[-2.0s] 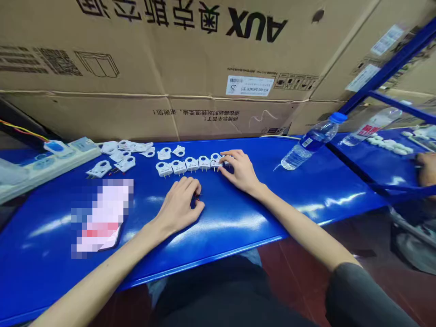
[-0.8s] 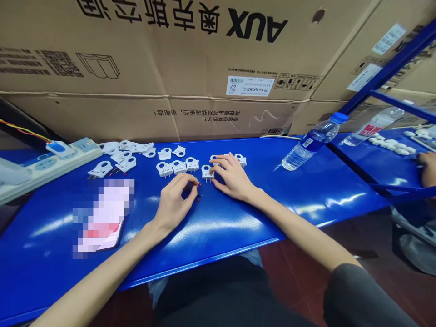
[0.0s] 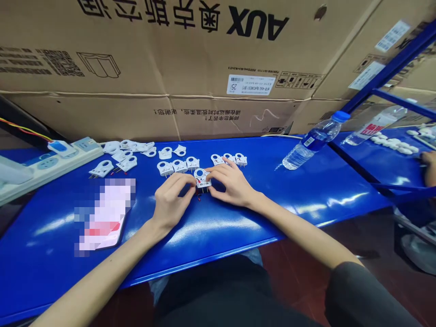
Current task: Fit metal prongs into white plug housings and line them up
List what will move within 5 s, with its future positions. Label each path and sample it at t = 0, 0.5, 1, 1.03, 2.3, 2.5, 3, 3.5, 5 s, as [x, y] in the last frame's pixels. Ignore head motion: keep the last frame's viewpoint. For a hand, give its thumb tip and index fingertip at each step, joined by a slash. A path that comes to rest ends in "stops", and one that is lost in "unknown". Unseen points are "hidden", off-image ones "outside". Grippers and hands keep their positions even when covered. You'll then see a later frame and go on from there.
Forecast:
white plug housing with ring: [202, 178] [204, 176] [204, 176] [204, 176] [203, 175] [204, 175] [206, 166] [205, 161] [205, 160]
white plug housing with ring: [193, 163] [193, 163] [193, 163] [193, 163] [193, 163] [193, 163] [193, 163] [193, 163] [199, 175]
left hand: [194, 183]/[197, 186] [199, 183]/[199, 181] [200, 182]/[193, 176] [200, 181]/[193, 176] [198, 181]/[201, 176] [197, 180]/[202, 175] [198, 188]/[202, 185] [198, 194]/[200, 195] [191, 176]/[194, 171]
right hand: [210, 186]/[206, 184] [212, 183]/[207, 181] [212, 183]/[208, 182] [212, 183]/[207, 182] [210, 184]/[206, 181] [211, 182]/[206, 179] [213, 175]/[210, 171] [211, 165]/[210, 162] [208, 181]/[202, 182]

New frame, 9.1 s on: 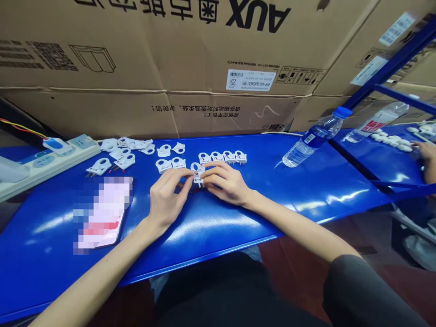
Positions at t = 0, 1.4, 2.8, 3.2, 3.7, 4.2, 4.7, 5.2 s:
white plug housing with ring: [198, 173] [194, 172] [192, 167] [191, 165] [189, 164] stops
white plug housing with ring: [178, 163] [178, 163] [177, 169] [178, 167] [180, 166] [185, 165] [199, 171] [204, 174]
left hand: [192, 177]/[196, 175] [189, 176]/[185, 170] [176, 175]/[178, 168] [177, 174]/[178, 168] [177, 173]/[179, 167] [181, 173]/[182, 165] [194, 179]/[196, 172] [190, 192]/[193, 193]
right hand: [207, 183]/[202, 186] [203, 184]/[195, 183] [201, 187]/[192, 174] [201, 188]/[191, 177] [193, 191]/[188, 175] [195, 184]/[190, 166] [204, 182]/[199, 172] [209, 182]/[207, 177]

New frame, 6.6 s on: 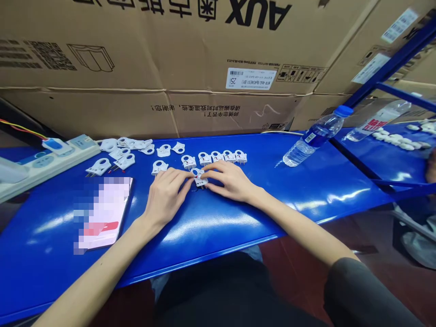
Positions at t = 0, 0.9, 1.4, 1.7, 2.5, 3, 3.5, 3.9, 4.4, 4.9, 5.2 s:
white plug housing with ring: [199, 177] [198, 175] [198, 175] [197, 172] [174, 163] stops
white plug housing with ring: [160, 166] [160, 166] [160, 166] [160, 166] hidden hidden [161, 167] [161, 160] [201, 173] [205, 174] [204, 176]
left hand: [192, 180]/[194, 177] [190, 178]/[192, 176] [190, 179]/[194, 176] [194, 182]/[196, 175] [174, 169]/[173, 166] [174, 168]/[176, 165] [158, 175]/[156, 166] [158, 167]/[158, 162] [195, 182]/[198, 177] [191, 185]/[195, 186] [194, 186]/[195, 188]
right hand: [205, 184]/[201, 180] [205, 182]/[200, 177] [205, 182]/[200, 176] [204, 180]/[200, 174] [203, 184]/[195, 177] [203, 186]/[195, 180] [203, 189]/[193, 184] [203, 188]/[198, 185] [209, 185]/[201, 161] [212, 180]/[206, 168] [211, 182]/[206, 171]

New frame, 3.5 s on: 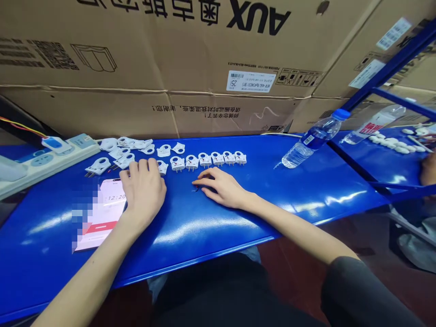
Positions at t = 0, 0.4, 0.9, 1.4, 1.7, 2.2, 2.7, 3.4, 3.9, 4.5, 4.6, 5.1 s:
white plug housing with ring: [161, 166] [161, 160] [201, 173] [206, 174] [204, 176] [200, 177] [198, 176] [198, 175] [201, 173] stops
small red and black wire: [196, 189] [197, 186] [196, 187] [196, 188] [195, 185] [194, 180] [194, 179] [193, 177] [191, 184] [189, 192] [192, 193] [196, 187]
left hand: [158, 175]/[156, 165] [159, 167]/[158, 161] [196, 182]/[198, 178] [191, 185]/[195, 186] [194, 186]/[195, 188] [194, 181]/[194, 181] [192, 179]/[192, 178] [190, 177]/[190, 177] [182, 179]/[185, 178] [179, 186]/[186, 189] [181, 189]/[189, 190] [194, 188]/[197, 189]
right hand: [203, 189]/[194, 184] [203, 188]/[198, 185] [210, 185]/[202, 161] [212, 180]/[206, 168] [211, 182]/[206, 172] [208, 183]/[202, 172] [205, 183]/[200, 170] [207, 181]/[201, 168] [209, 179]/[203, 167] [209, 180]/[203, 167] [210, 179]/[204, 167] [212, 178]/[205, 165]

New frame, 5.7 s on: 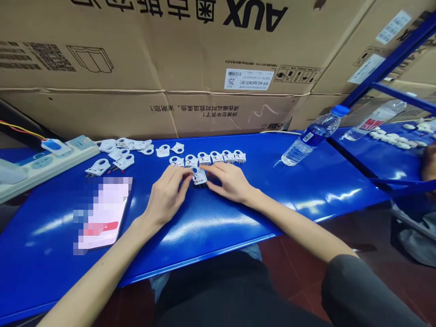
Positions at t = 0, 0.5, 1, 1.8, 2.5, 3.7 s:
white plug housing with ring: [198, 175] [199, 175] [198, 174] [197, 173] [196, 174] [167, 181]
left hand: [190, 178]/[194, 175] [192, 179]/[195, 176] [192, 178]/[194, 175] [188, 175]/[190, 175] [191, 178]/[194, 175] [169, 184]/[163, 185]
right hand: [207, 180]/[199, 168] [206, 181]/[199, 168] [206, 181]/[199, 167] [205, 180]/[199, 166] [203, 182]/[198, 168] [202, 183]/[191, 173]

